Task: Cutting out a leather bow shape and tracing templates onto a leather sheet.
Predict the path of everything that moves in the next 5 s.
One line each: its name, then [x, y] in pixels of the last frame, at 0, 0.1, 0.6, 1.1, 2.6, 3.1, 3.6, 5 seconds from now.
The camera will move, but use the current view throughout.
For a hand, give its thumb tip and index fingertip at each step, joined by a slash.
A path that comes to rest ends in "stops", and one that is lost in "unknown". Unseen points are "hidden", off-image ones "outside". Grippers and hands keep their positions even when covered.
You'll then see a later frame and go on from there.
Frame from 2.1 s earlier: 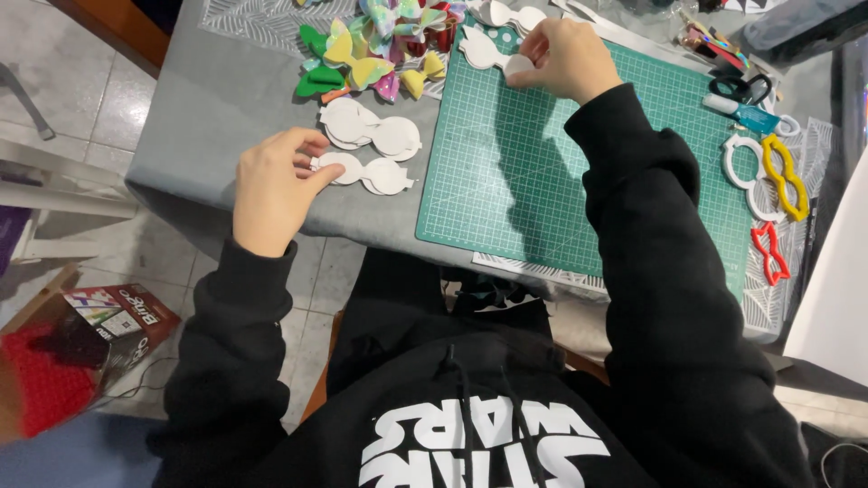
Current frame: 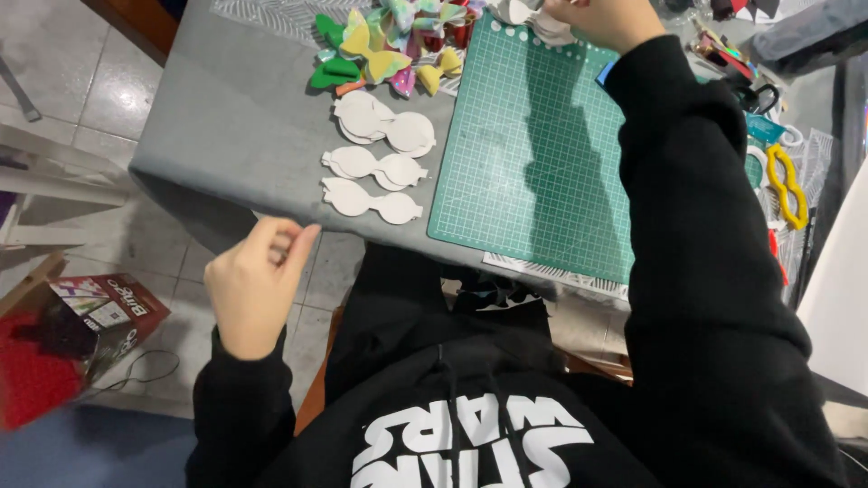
white leather bow cutout stack: [533, 18] [530, 24] [524, 35] [498, 43] [405, 112] stops
large white leather sheet: [841, 291] [841, 291] [841, 291] [841, 291] [841, 291] [841, 291] [841, 291] [718, 283]
purple-handled scissors: hidden hidden hidden hidden [719, 235] [719, 235] [668, 229] [717, 219]
left hand: [317, 231]/[296, 240] [307, 240]/[288, 246] [303, 250]/[288, 253] [408, 180]/[386, 148] [247, 129]/[214, 90] [388, 215]/[369, 191] [629, 214]/[650, 201] [732, 251]/[718, 220]
right hand: [547, 7]/[565, 10] [541, 28]/[554, 13] [537, 51]/[551, 25] [517, 64]/[530, 38] unknown

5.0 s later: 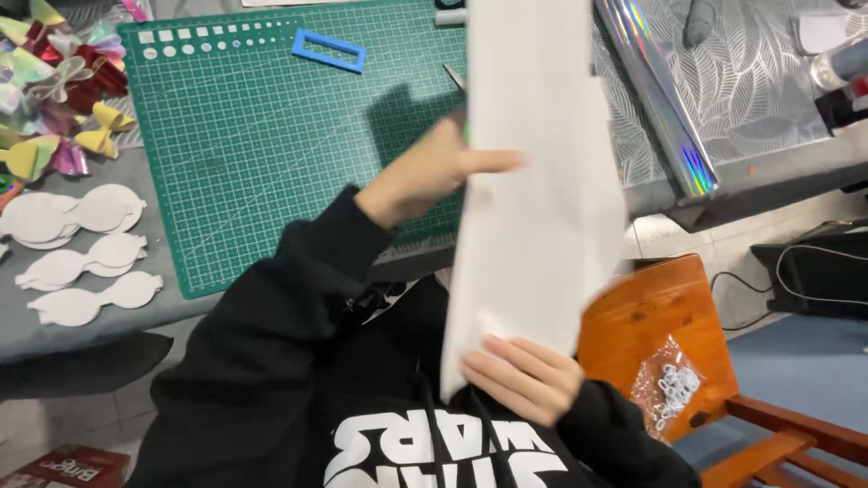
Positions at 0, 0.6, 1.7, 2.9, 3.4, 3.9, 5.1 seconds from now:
large white leather sheet: [532, 197] [384, 189] [377, 225] [413, 248] [414, 230] [409, 198] [418, 214]
yellow plastic bow template: [553, 54] [553, 54] [553, 54] [553, 54] [553, 54] [553, 54] [569, 38]
left hand: [517, 164]/[514, 128] [314, 232]/[315, 214] [267, 256]/[251, 292] [265, 301]/[250, 293] [329, 126]/[286, 139] [370, 142]/[329, 121] [371, 294]/[360, 228]
right hand: [487, 371]/[467, 360] [480, 209]/[493, 169] [475, 161]/[480, 127] [538, 259]/[552, 245] [519, 294]/[516, 288] [574, 125]/[581, 112] [573, 60]/[594, 38]

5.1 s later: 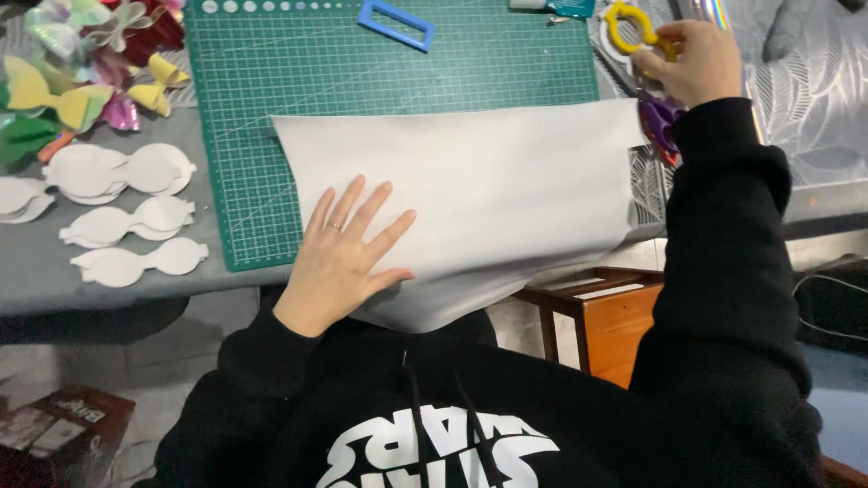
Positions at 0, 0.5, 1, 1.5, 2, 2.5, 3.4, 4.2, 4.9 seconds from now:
yellow plastic bow template: [640, 35] outside [286, 167] [303, 144] [301, 139] [299, 140] [298, 141] [298, 142] [309, 143]
left hand: [413, 279]/[410, 212] [361, 223]/[313, 153] [353, 200]/[271, 114] [351, 190]/[283, 104] [346, 181]/[273, 102] [341, 179]/[272, 103] [340, 180]/[270, 103] [332, 167]/[287, 116] [338, 163]/[305, 123]
right hand: [636, 60]/[660, 38] [625, 7]/outside [354, 190]/[338, 114] [367, 174]/[370, 86] [365, 169]/[371, 78] [363, 168]/[367, 81] [361, 170]/[362, 86] stops

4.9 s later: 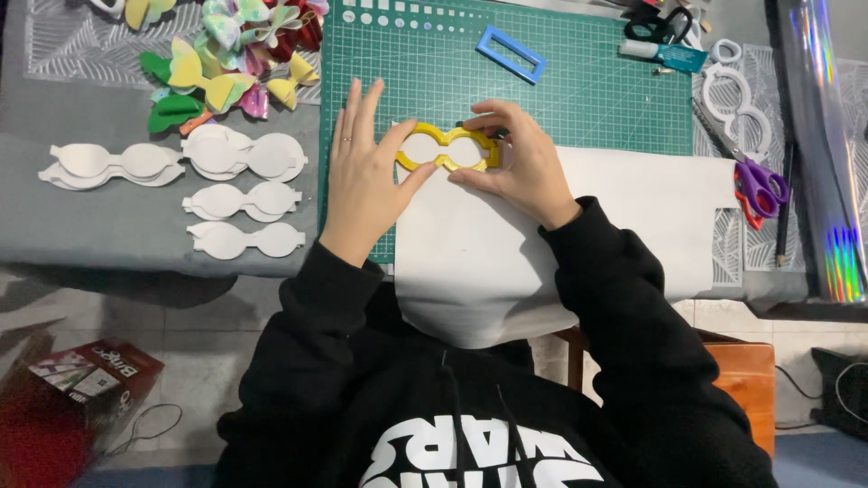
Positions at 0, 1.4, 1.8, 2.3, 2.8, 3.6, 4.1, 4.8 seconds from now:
yellow plastic bow template: [446, 148] [454, 152] [444, 153] [432, 151] [428, 152] [445, 149] stops
black pencil: [785, 206] [838, 178] [511, 87] [483, 122] [474, 130] [493, 79] [500, 70] [496, 96]
right hand: [452, 179]/[476, 107] [796, 211]/[802, 205] [445, 132]/[462, 114] [430, 135]/[448, 126] [422, 141]/[442, 132] [448, 134]/[466, 122] [456, 127]/[473, 114] [442, 125]/[460, 116]

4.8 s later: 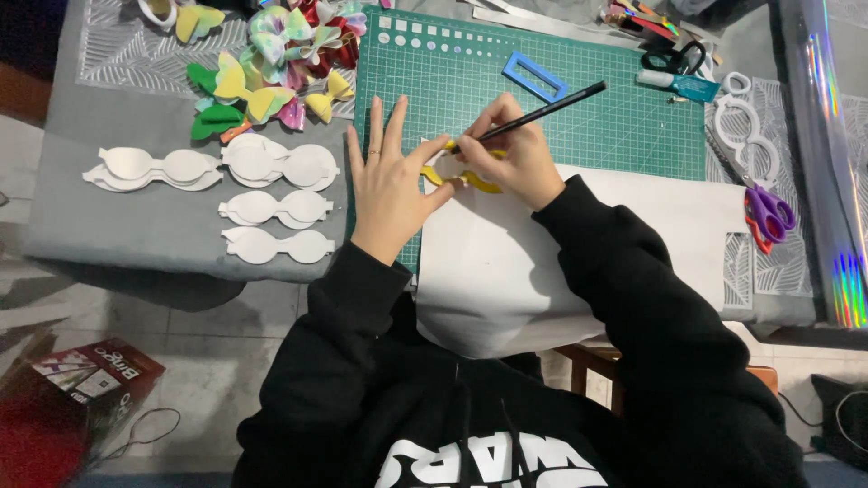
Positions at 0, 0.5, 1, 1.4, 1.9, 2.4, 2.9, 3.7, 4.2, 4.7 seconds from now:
black pencil: [529, 117] [517, 126] [533, 167] [545, 157] [559, 131] [576, 155] [581, 154] [558, 144] [571, 101] [573, 91]
right hand: [464, 142]/[482, 133] [451, 148]/[470, 140] [474, 159]/[494, 153] [485, 159]/[505, 153] [495, 145]/[515, 141] [516, 157]/[536, 150] [522, 165]/[542, 156] [496, 157]/[514, 151] [512, 152]/[530, 142] [518, 147]/[535, 138]

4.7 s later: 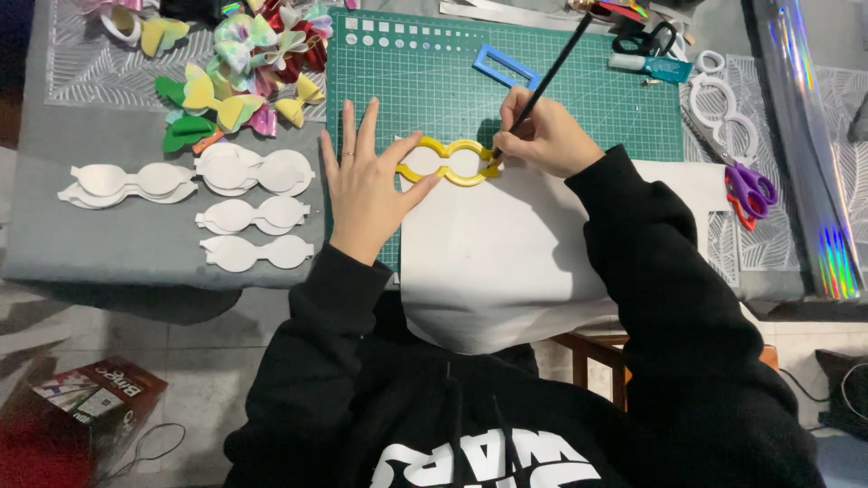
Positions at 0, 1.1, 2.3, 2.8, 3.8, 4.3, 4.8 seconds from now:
yellow plastic bow template: [446, 161] [506, 131] [540, 167] [541, 166] [541, 166] [541, 167] [535, 170]
black pencil: [545, 81] [565, 156] [594, 187] [595, 187] [596, 188] [596, 188] [607, 114]
left hand: [437, 181]/[419, 140] [486, 253]/[485, 228] [516, 190]/[504, 144] [518, 188]/[513, 146] stops
right hand: [495, 141]/[511, 131] [524, 165]/[539, 115] [556, 197]/[565, 148] [556, 196]/[565, 149] [556, 196]/[575, 133] [559, 199]/[570, 140] [553, 142]/[564, 127]

